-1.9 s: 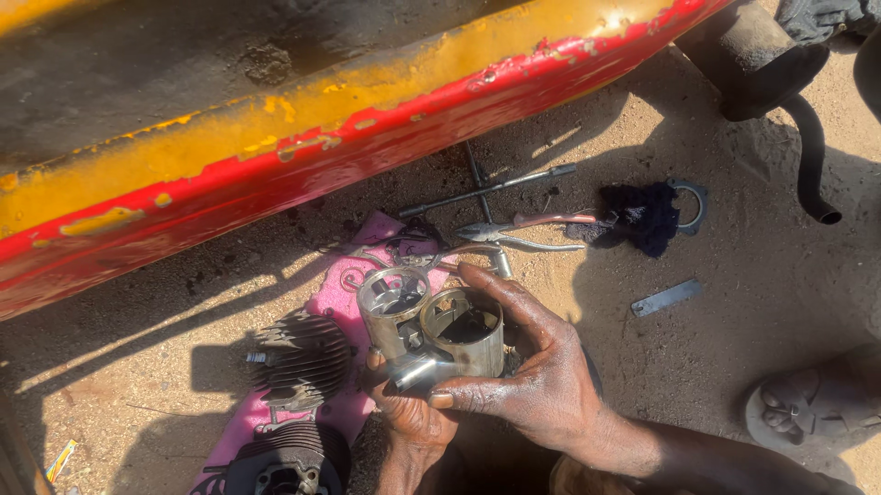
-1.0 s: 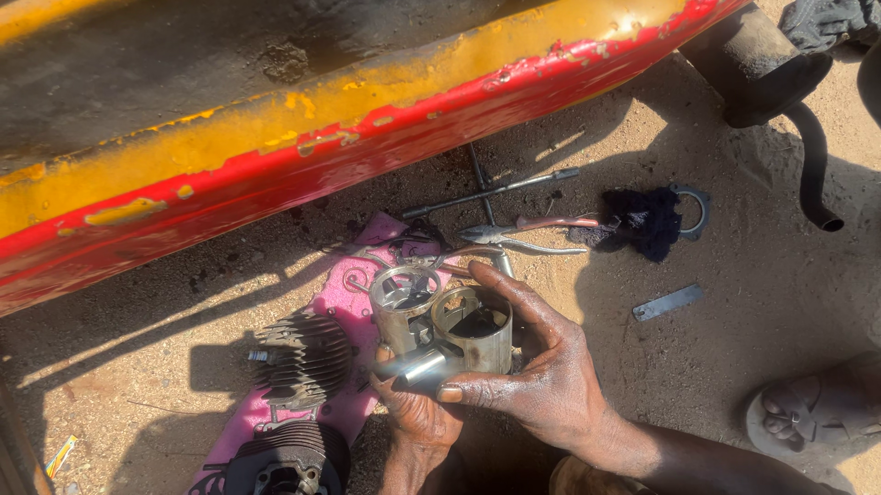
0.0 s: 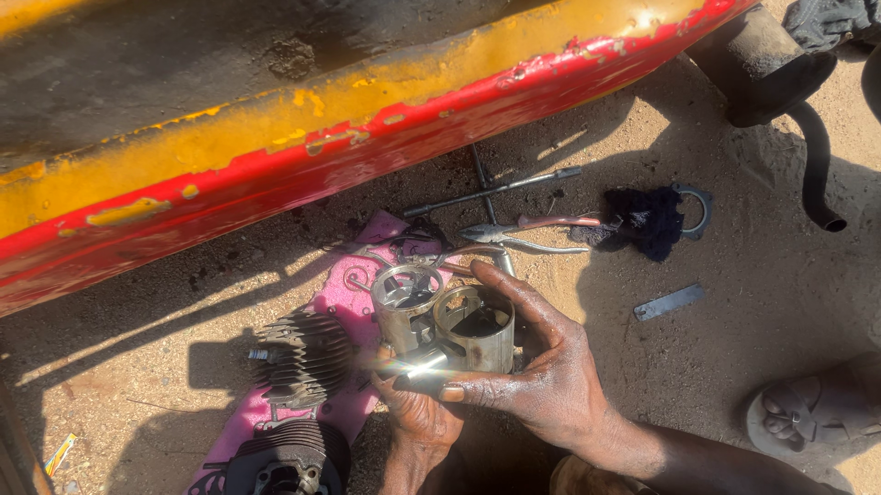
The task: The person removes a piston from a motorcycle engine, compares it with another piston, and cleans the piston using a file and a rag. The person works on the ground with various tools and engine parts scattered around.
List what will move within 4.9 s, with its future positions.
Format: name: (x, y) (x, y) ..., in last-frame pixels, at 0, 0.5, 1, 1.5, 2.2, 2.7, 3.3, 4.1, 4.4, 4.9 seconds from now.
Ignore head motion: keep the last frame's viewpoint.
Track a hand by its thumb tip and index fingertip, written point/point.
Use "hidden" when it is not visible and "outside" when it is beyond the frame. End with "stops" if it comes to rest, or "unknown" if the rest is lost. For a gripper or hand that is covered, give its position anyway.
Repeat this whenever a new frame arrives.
shiny silver piston: hidden hidden hidden (410, 306) (435, 361) (416, 341) (451, 330) (583, 289) (570, 280) (559, 269)
dull worn piston: (475, 331) (474, 331) (473, 329) (474, 330) (511, 386) (550, 374) (602, 413) (677, 436) (686, 418) (684, 415)
right hand: (450, 400)/(477, 268) (448, 399)/(474, 268) (449, 398)/(473, 267) (454, 396)/(475, 270) (503, 458)/(509, 325) (540, 405)/(508, 311) (578, 412)/(556, 340) (641, 435)/(649, 362) (659, 421)/(660, 343) (657, 416)/(639, 316)

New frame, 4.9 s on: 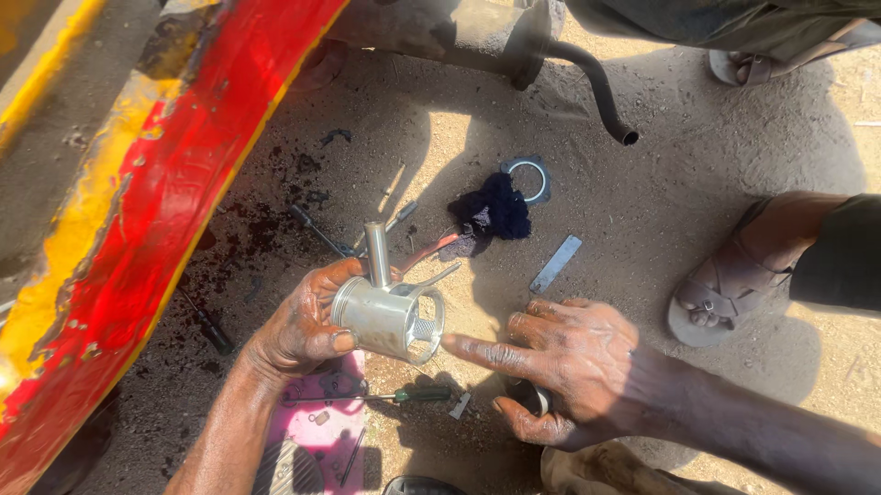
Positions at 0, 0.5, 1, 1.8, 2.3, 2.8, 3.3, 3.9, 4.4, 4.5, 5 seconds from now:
shiny silver piston: (388, 319) (379, 291) (340, 294) (339, 287) (342, 292) (328, 294) (333, 302) (326, 327) (318, 321) (317, 323) (331, 372)
dull worn piston: (529, 399) (501, 331) (435, 383) (396, 321) (408, 319) (410, 318) (406, 324) (396, 337) (381, 333) (381, 335) (388, 369)
left hand: (343, 339)/(374, 277) (336, 306)/(361, 264) (298, 288)/(341, 282) (297, 315)/(341, 309) (302, 341)/(325, 310) (332, 359)/(315, 308) (303, 336)/(331, 302) (299, 367)/(319, 319) (284, 354)/(323, 318) (282, 356)/(327, 316) (305, 402)/(341, 354)
right hand: (516, 407)/(449, 333) (470, 363)/(474, 287) (428, 381)/(416, 351) (423, 311)/(396, 300) (445, 308)/(417, 302) (443, 311)/(416, 303) (432, 320)/(411, 298) (401, 378)/(397, 309) (373, 378)/(385, 299) (372, 377)/(389, 300) (383, 384)/(401, 340)

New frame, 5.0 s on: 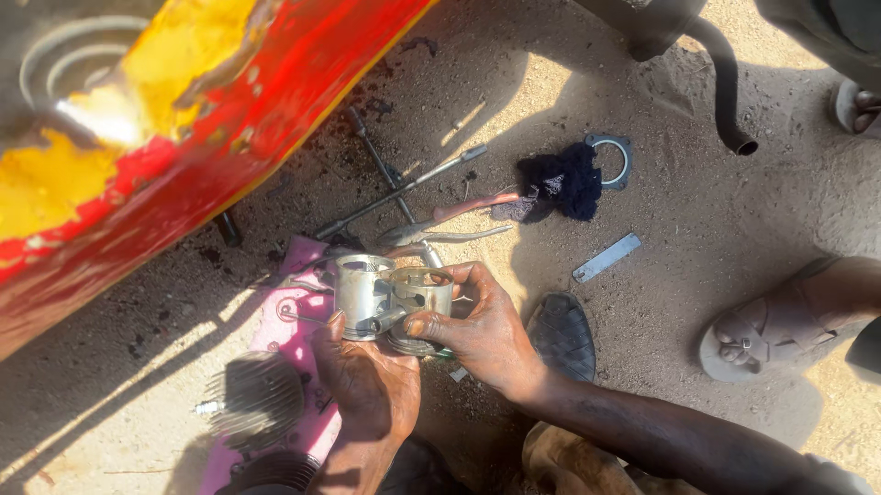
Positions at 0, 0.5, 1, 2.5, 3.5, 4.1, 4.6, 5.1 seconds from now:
shiny silver piston: (362, 294) (358, 333) (363, 323) (346, 325) (351, 327) stops
dull worn piston: (420, 308) (401, 339) (406, 339) (390, 341) (398, 337) stops
left hand: (331, 319)/(373, 279) (333, 356)/(356, 329) (342, 353)/(363, 330) (317, 349)/(352, 316) (323, 351)/(356, 316) stops
right hand: (416, 322)/(437, 282) (396, 357)/(420, 302) (403, 351)/(420, 304) (373, 380)/(419, 313) (385, 367)/(423, 306) (390, 349)/(423, 299) (386, 351)/(424, 304) (383, 350)/(420, 303)

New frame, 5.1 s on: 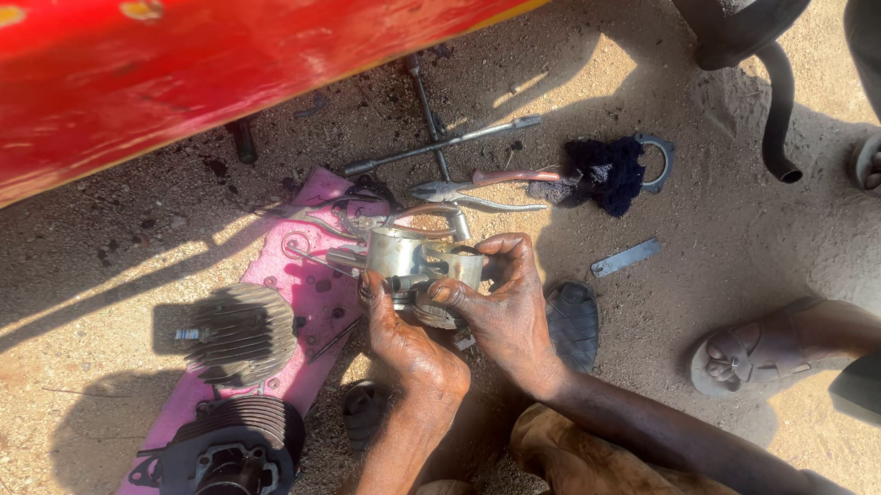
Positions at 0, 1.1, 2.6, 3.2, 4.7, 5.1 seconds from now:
dull worn piston: (450, 279) (440, 279) (427, 305) (425, 314) (432, 316) (434, 314)
flat metal file: (625, 257) (625, 257) (625, 270) (520, 253) (501, 301) (498, 294)
left hand: (366, 283)/(395, 259) (351, 273)/(399, 245) (353, 277)/(400, 257) (358, 271)/(403, 260) (358, 277)/(417, 266) (361, 278)/(416, 265)
right hand: (436, 289)/(479, 250) (410, 317)/(475, 259) (629, 277)/(639, 262) (531, 279)/(541, 244) (484, 315)/(474, 289) (477, 318)/(474, 286)

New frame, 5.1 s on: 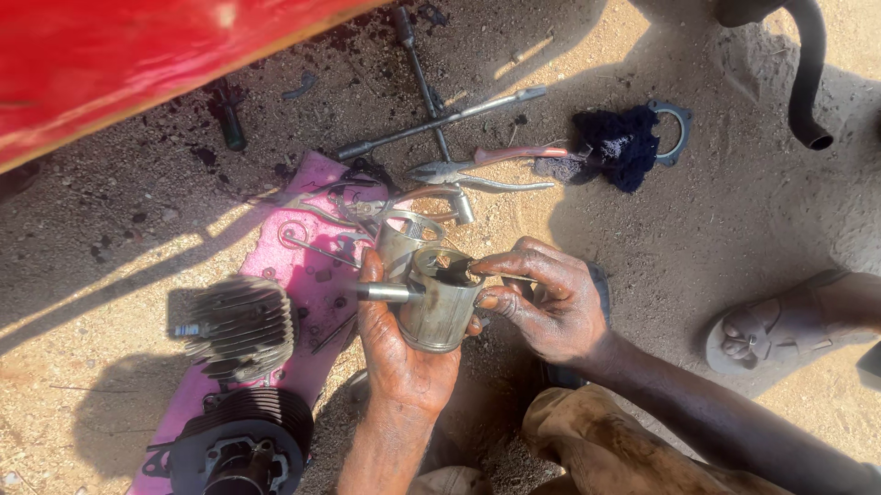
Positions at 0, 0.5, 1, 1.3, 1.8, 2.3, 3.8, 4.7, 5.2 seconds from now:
shiny silver piston: (405, 242) (411, 243) (415, 243) (422, 241) (431, 244) (415, 242) (431, 248) (420, 252) (425, 260)
dull worn piston: (439, 300) (447, 300) (447, 302) (450, 305) (455, 315) (444, 313) (466, 326) (456, 326) (453, 341)
flat metal file: (507, 278) (537, 248) (479, 254) (473, 255) (450, 269) (471, 253) (469, 272) (551, 211) (560, 189)
left hand: (362, 264)/(420, 248) (367, 265)/(422, 245) (371, 261)/(424, 246) (373, 263)/(429, 250) (383, 264)/(439, 255) (364, 270)/(423, 252) (371, 260)/(443, 251) (364, 270)/(421, 252) (363, 261)/(425, 247)
right hand: (484, 303)/(481, 269) (537, 264)/(525, 244) (518, 263)/(511, 243) (513, 268)/(505, 249) (506, 283)/(482, 262) (514, 255)/(499, 235) (509, 285)/(483, 254) (555, 236)/(565, 199) (551, 233)/(570, 194)

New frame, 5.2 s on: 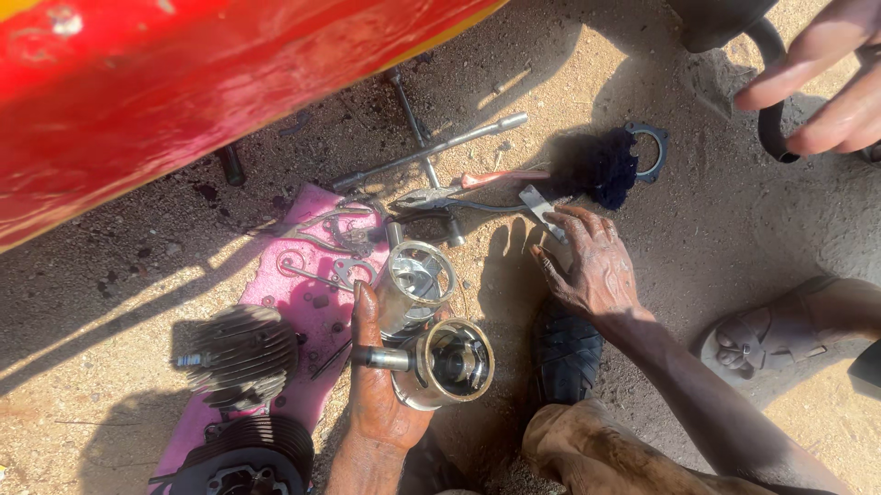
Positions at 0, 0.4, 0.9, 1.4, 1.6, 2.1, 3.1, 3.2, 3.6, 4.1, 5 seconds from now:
shiny silver piston: (414, 286) (411, 280) (400, 281) (375, 290) (281, 310) (292, 317) (366, 295) (365, 292) (386, 271) (426, 272) hidden
dull worn piston: (445, 363) (443, 352) (441, 340) (427, 352) (397, 339) (372, 332) (320, 315) stops
flat metal file: (542, 210) (542, 215) (542, 215) (542, 215) (542, 215) (542, 215) (557, 225) (575, 222) (612, 152) (667, 256) (463, 319)
dark blue knitted rag: (595, 166) (595, 166) (595, 166) (595, 166) (595, 166) (595, 166) (595, 166) (595, 166) (591, 162) (619, 233) (430, 267)
left hand: (355, 291)/(415, 273) (354, 297)/(408, 279) (350, 295)/(396, 279) (351, 306)/(358, 285) (247, 331)/(267, 306) (266, 336)/(265, 308) (313, 292)/(372, 280) (313, 290)/(368, 285) (345, 258)/(394, 262) (396, 252)/(421, 252) (395, 280)/(398, 261)
right hand: (536, 253)/(552, 215) (523, 263)/(532, 240) (496, 369)/(476, 286) (455, 372)/(454, 313) (420, 344)/(426, 311) (338, 318)/(336, 282) (562, 248)/(574, 222) (579, 227)/(591, 219) (598, 175)/(626, 149) (624, 245)/(632, 234) (465, 296)/(456, 254)

